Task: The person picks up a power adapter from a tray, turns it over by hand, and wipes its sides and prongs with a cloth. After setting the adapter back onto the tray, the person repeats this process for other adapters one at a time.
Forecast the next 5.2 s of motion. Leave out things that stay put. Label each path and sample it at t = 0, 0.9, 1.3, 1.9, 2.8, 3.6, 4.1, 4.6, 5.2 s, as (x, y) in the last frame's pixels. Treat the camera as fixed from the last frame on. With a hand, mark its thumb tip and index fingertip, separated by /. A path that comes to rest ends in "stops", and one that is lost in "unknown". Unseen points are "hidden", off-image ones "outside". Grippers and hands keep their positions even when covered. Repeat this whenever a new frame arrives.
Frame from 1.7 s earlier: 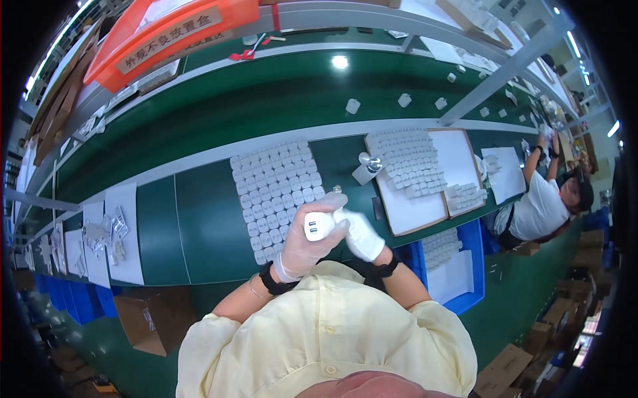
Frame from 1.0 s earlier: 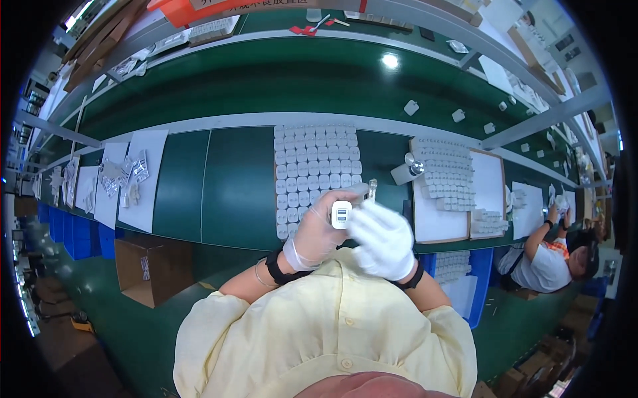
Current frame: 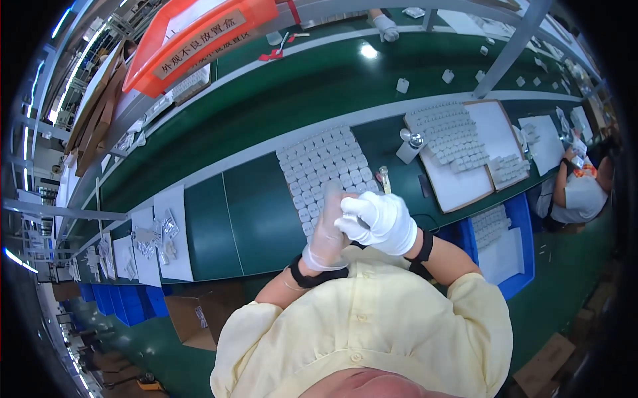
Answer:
white USB power adapter: (349, 215) (328, 204) (319, 201) (297, 202) (352, 86) (404, 79) stops
white USB power adapter: hidden hidden hidden hidden (359, 186) (359, 186) (370, 199) (370, 215) (362, 211)
left hand: (347, 208)/(354, 191) (319, 203)/(338, 196) (313, 192)/(333, 188) (312, 211)/(315, 195) (302, 202)/(284, 187) (322, 206)/(322, 199) (375, 209)/(360, 178) (382, 227)/(377, 188) (369, 215)/(365, 185)
right hand: (343, 227)/(345, 202) (348, 225)/(345, 212) (345, 236)/(345, 223) (342, 231)/(337, 216) (357, 93)/(357, 91) (371, 198)/(370, 188) (377, 192)/(371, 187) (362, 200)/(356, 195) (355, 222)/(355, 193)

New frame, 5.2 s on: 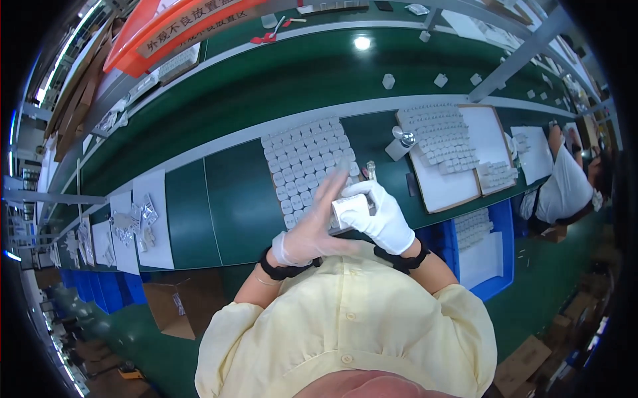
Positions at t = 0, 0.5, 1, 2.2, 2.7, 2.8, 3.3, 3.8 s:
white USB power adapter: (350, 211) (346, 206) (334, 202) (314, 210) (306, 210) (298, 215) (301, 191) (331, 67)
left hand: (357, 216)/(355, 183) (324, 191)/(349, 181) (321, 189)/(342, 195) (303, 184)/(334, 200) (304, 195)/(321, 189) (304, 198)/(315, 188) (322, 180)/(326, 167) (289, 165)/(302, 165)
right hand: (342, 223)/(343, 190) (333, 227)/(343, 186) (317, 223)/(334, 187) (332, 229)/(331, 214) (335, 227)/(343, 211) (338, 225)/(347, 205) (324, 191)/(325, 178) (336, 78)/(342, 81)

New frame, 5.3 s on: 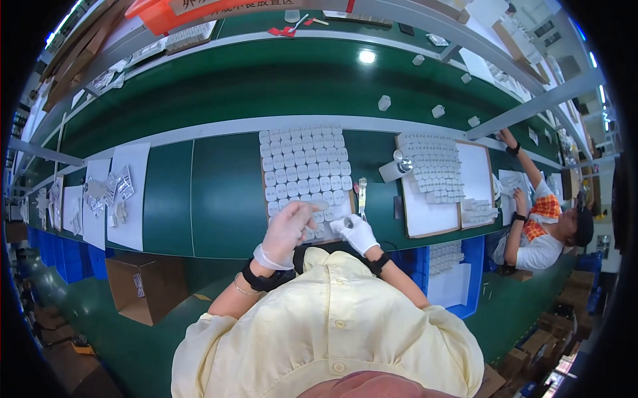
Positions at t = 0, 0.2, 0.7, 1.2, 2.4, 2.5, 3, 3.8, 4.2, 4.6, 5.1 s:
white USB power adapter: (339, 225) (345, 220) (344, 228) (332, 223) (339, 222) (338, 221) (330, 223) (308, 219) (315, 222) (322, 224) (320, 238)
left hand: (311, 209)/(317, 212) (338, 228)/(331, 198) (354, 247)/(357, 204) (342, 246)/(349, 203) (327, 223)/(343, 207) (320, 210)/(335, 198) (323, 201)/(347, 213) (305, 190)/(318, 220) (321, 202)/(323, 234) (340, 231)/(341, 232) (317, 211)/(328, 232)
right hand: (336, 227)/(344, 220) (351, 218)/(344, 209) (344, 211)/(332, 203) (334, 242)/(323, 211) (329, 229)/(343, 211) (331, 232)/(346, 209) (323, 241)/(342, 214) (392, 175)/(408, 161) (392, 177)/(406, 162) (335, 247)/(340, 234) (320, 261)/(319, 248)

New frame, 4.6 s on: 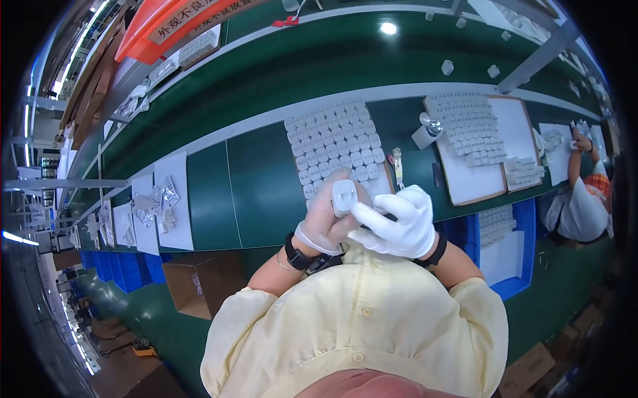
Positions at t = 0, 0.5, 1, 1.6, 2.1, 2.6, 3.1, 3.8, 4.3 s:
white USB power adapter: (344, 197) (352, 209) (360, 215) (380, 192) (396, 208) (389, 203) (387, 203) (386, 194) (393, 72)
left hand: (360, 202)/(367, 204) (340, 185)/(354, 206) (362, 198)/(378, 196) (346, 175)/(373, 189) (362, 191)/(383, 194) (355, 183)/(383, 181) (382, 220)/(373, 176) (370, 204)/(361, 160) (301, 181)/(290, 160)
right hand: (361, 220)/(361, 205) (351, 236)/(346, 223) (343, 242)/(346, 209) (372, 217)/(387, 182) (387, 183)/(382, 182) (394, 195)/(375, 187) (387, 188)/(380, 177) (368, 180)/(365, 172) (382, 71)/(382, 67)

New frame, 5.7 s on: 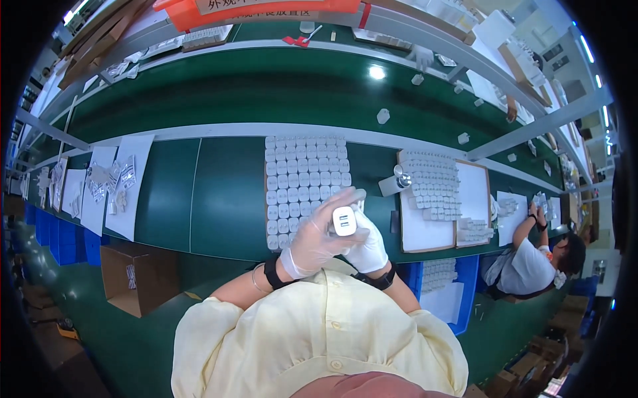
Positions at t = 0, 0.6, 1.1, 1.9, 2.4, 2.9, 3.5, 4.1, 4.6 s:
white USB power adapter: (344, 221) (350, 235) (349, 231) (443, 267) (441, 274) (422, 276) (428, 265) (427, 217) (421, 219)
left hand: (357, 233)/(354, 193) (342, 251)/(353, 214) (337, 252)/(345, 217) (365, 232)/(380, 241) (372, 237)/(379, 255) (358, 228)/(376, 245) (380, 251)/(375, 219) (312, 233)/(312, 219) (301, 220)/(308, 217)
right hand: (362, 205)/(344, 199) (329, 228)/(326, 208) (321, 244)/(325, 214) (357, 256)/(370, 238) (372, 264)/(380, 244) (356, 276)/(359, 265) (371, 252)/(381, 235) (413, 213)/(423, 207) (325, 232)/(326, 223)

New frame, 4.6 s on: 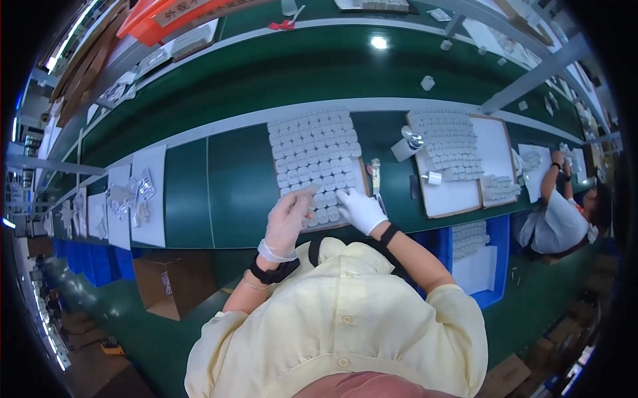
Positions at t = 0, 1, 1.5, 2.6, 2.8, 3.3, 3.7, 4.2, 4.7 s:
white USB power adapter: hidden (327, 215) (320, 212) (350, 212) (348, 214) (342, 213) (337, 206) (327, 207) (333, 210)
left hand: (307, 197)/(314, 194) (329, 190)/(342, 203) (320, 185)/(336, 197) (357, 232)/(352, 192) (354, 237)/(351, 194) (344, 239)/(348, 200) (332, 213)/(349, 192) (305, 172)/(348, 176) (315, 203)/(334, 176)
right hand: (341, 207)/(340, 198) (426, 179)/(439, 177) (442, 175)/(442, 175) (354, 193)/(336, 196) (352, 192)/(333, 197) (329, 218)/(327, 201) (330, 219)/(336, 193) (322, 222)/(333, 195) (329, 219)/(329, 208)

